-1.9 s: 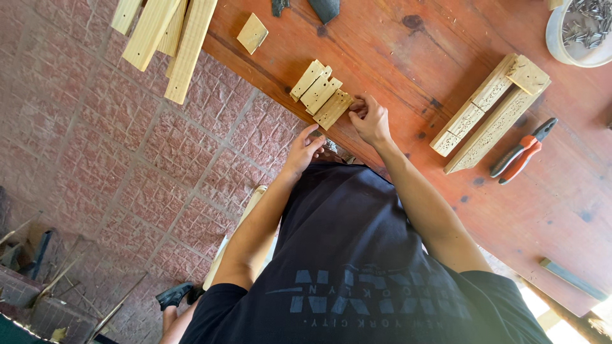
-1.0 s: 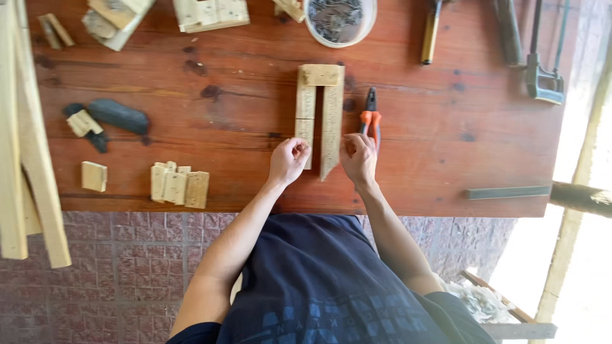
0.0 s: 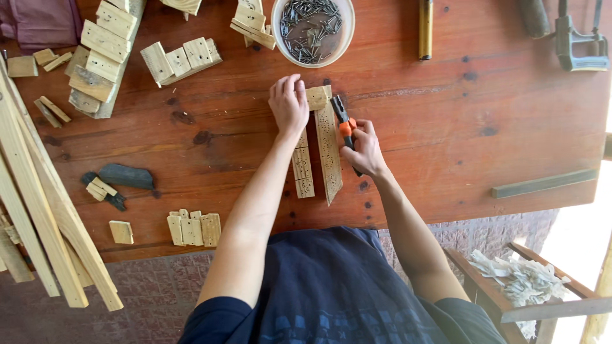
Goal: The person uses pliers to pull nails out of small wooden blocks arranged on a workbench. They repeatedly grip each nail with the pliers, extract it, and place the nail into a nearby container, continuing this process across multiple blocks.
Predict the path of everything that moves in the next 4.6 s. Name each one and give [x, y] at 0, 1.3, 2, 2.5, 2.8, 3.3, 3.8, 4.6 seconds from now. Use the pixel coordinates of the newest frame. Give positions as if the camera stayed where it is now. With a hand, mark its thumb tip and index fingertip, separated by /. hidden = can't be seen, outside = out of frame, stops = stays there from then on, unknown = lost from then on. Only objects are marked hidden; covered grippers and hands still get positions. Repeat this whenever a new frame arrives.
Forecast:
orange-handled pliers: [347, 127] [334, 113] [339, 112] [337, 123] [337, 124] [339, 134] [336, 132] [311, 113]
left hand: [301, 84]/[299, 77] [297, 84]/[299, 81] [299, 86]/[300, 82] [324, 109]/[321, 99] [318, 105]/[320, 101] [301, 58]/[301, 57] [303, 109]/[288, 89] [300, 117]/[286, 91]
right hand: [346, 150]/[349, 145] [334, 135]/[341, 123] [339, 131]/[341, 129] [336, 142]/[336, 140] [335, 144]/[335, 141] [341, 149]/[338, 148] [330, 147]/[339, 146] [311, 134]/[321, 126]

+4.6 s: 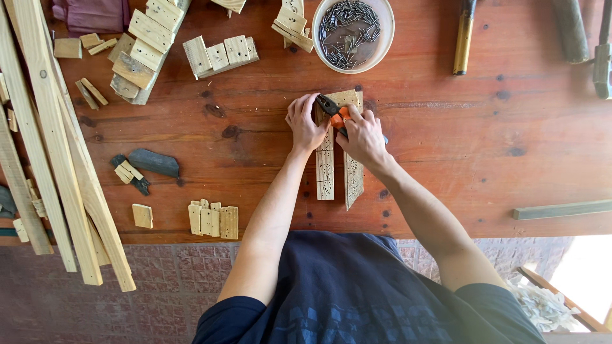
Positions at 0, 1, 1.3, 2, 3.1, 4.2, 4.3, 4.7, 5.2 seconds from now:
orange-handled pliers: [339, 118] [337, 118] [337, 118] [336, 118] [335, 118] [338, 131] [344, 129] [355, 135] [361, 121]
left hand: [329, 120]/[318, 94] [324, 121]/[318, 93] [319, 121]/[320, 97] [327, 121]/[322, 97] [326, 121]/[322, 97] [324, 120]/[320, 97] [328, 120]/[319, 92] [344, 119]/[344, 115] [343, 89]/[346, 89]
right hand: [339, 138]/[349, 131] [339, 139]/[348, 129] [348, 137]/[352, 132] [337, 137]/[349, 126] [339, 138]/[349, 129] [340, 147]/[352, 143] [346, 145]/[356, 144] [355, 148]/[360, 150] [359, 133]/[364, 134]

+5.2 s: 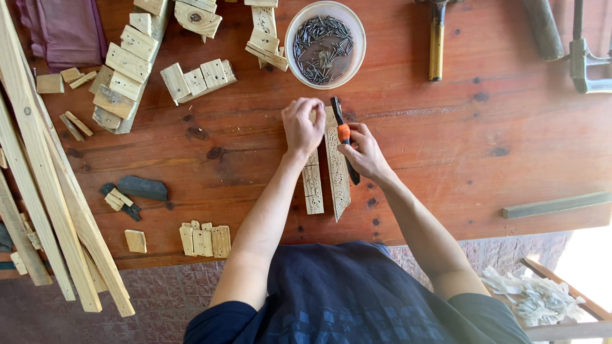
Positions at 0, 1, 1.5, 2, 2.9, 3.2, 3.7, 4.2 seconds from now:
orange-handled pliers: [343, 133] [373, 152] [387, 153] stops
small wooden block with nail holes: [325, 117] [325, 117] [325, 117] [325, 117] [318, 130] [294, 167] [244, 244] [230, 235]
left hand: [321, 105]/[323, 104] [347, 171]/[348, 170] [362, 200]/[361, 197] [333, 188]/[331, 181] [305, 154]/[297, 143] [283, 186]/[287, 185] [235, 272]/[240, 266] [222, 268]/[227, 264]
right hand: [339, 147]/[346, 147] [366, 168]/[374, 166] [379, 170]/[390, 170] [379, 172]/[391, 169] [335, 144]/[336, 136] [309, 179]/[308, 174] [245, 249]/[243, 240] [225, 237]/[220, 231]

